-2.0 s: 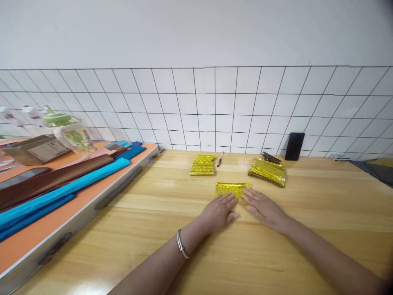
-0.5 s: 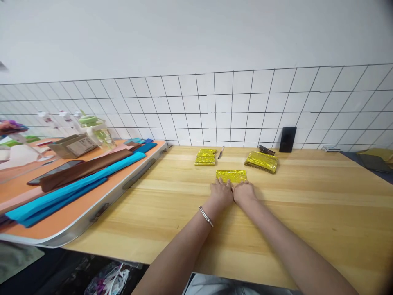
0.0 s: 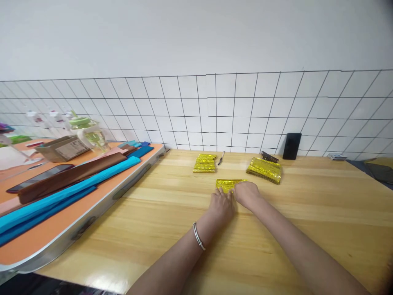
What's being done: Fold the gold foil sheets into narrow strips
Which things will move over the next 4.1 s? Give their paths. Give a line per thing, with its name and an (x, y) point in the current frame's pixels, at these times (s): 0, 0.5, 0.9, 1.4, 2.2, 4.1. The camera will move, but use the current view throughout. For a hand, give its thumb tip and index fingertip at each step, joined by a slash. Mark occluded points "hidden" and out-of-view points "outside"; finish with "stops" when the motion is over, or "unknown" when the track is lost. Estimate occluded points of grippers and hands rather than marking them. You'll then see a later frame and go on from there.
left hand: (232, 204)/(230, 190) (227, 199)/(227, 194) (239, 179)/(239, 174) (235, 184)/(232, 173) (231, 188)/(232, 175) (226, 172)/(225, 165)
right hand: (232, 191)/(236, 192) (229, 189)/(227, 181) (230, 192)/(228, 181) (230, 190)/(231, 179) (223, 167)/(222, 162) (246, 168)/(238, 167)

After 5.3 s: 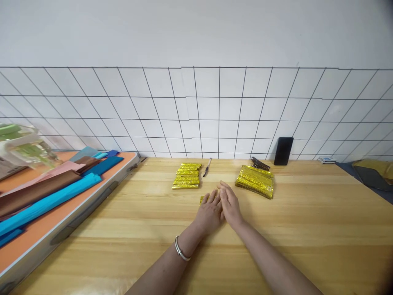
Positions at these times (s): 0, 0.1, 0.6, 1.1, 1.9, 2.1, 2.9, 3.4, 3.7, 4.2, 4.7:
left hand: (226, 213)/(228, 197) (224, 213)/(227, 197) (225, 214)/(227, 198) (221, 219)/(222, 196) (228, 235)/(226, 204) (221, 240)/(220, 209) (206, 242)/(209, 212) (199, 242)/(202, 213) (214, 237)/(214, 212) (212, 238)/(213, 214) (207, 232)/(208, 213)
right hand: (222, 191)/(218, 187) (215, 195)/(210, 191) (210, 199)/(207, 194) (215, 213)/(216, 194) (224, 213)/(225, 195) (224, 213)/(224, 195) (229, 232)/(225, 211) unknown

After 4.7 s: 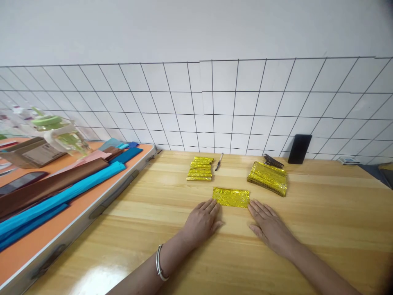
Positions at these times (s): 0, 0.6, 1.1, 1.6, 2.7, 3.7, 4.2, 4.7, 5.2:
gold foil sheet: (232, 197) (232, 197) (232, 197) (231, 199) (231, 203) (231, 192) (232, 192) (239, 191) (237, 191)
left hand: (221, 222)/(222, 205) (217, 194)/(217, 184) (219, 198)/(218, 185) (218, 199)/(219, 185) (216, 195)/(217, 193) (216, 196)/(219, 195) (217, 196)/(219, 197) (222, 191)/(218, 184) (223, 191)/(219, 195)
right hand: (253, 225)/(248, 206) (245, 199)/(250, 183) (245, 201)/(248, 185) (246, 200)/(246, 190) (248, 200)/(247, 199) (250, 201)/(246, 199) (250, 201)/(248, 200) (255, 191)/(254, 190) (256, 189)/(253, 187)

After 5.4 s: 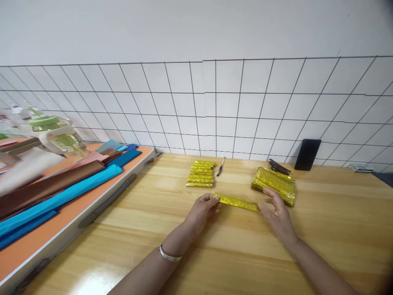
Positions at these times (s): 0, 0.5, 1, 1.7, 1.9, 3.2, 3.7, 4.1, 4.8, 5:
gold foil sheet: (237, 203) (236, 206) (238, 218) (236, 208) (236, 200) (235, 207) (236, 209) (237, 208) (236, 215) (236, 217)
left hand: (220, 197)/(218, 202) (219, 197)/(219, 197) (232, 214)/(235, 214) (222, 204)/(225, 203) (218, 205)/(225, 203) (222, 212)/(221, 198) (221, 213)/(222, 193) (220, 209)/(222, 203) (219, 227)/(225, 226) (221, 224)/(222, 225)
right hand: (262, 205)/(265, 190) (257, 213)/(253, 210) (251, 216)/(247, 215) (255, 212)/(248, 207) (257, 212)/(248, 207) (253, 211)/(248, 198) (255, 207)/(250, 207) (257, 209)/(252, 206) (258, 229)/(254, 229) (256, 226)/(253, 227)

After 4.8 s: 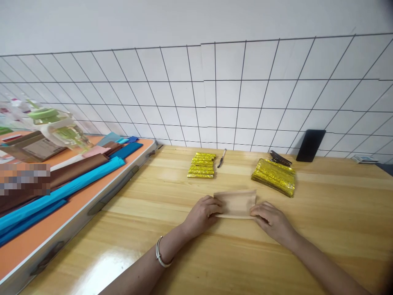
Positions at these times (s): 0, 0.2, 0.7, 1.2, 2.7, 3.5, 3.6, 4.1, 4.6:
left hand: (219, 215)/(225, 214) (221, 212)/(222, 213) (221, 204)/(220, 208) (219, 206)/(215, 210) (224, 212)/(230, 208) (231, 229)/(235, 214) (233, 234)/(236, 214) (236, 237)/(237, 216) (239, 246)/(237, 215)
right hand: (257, 217)/(252, 217) (255, 214)/(252, 215) (252, 207)/(253, 213) (252, 207)/(253, 213) (252, 208)/(255, 211) (252, 207)/(255, 210) (253, 207)/(255, 210) (252, 207)/(254, 206) (253, 207)/(254, 204)

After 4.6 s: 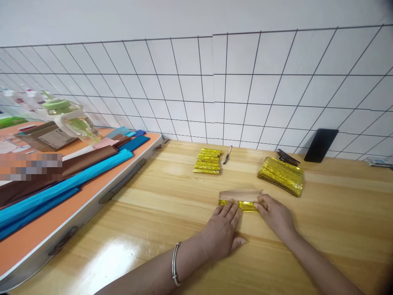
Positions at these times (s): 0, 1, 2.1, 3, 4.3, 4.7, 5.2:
gold foil sheet: (241, 202) (242, 202) (242, 205) (242, 204) (242, 210) (243, 206) (242, 205)
left hand: (246, 242)/(244, 211) (248, 240)/(247, 211) (236, 233)/(239, 212) unknown
right hand: (259, 205)/(261, 202) (242, 231)/(243, 210) (261, 222)/(255, 212) (271, 221)/(260, 214) (273, 222)/(266, 219) (274, 222)/(264, 218) (273, 222)/(264, 217)

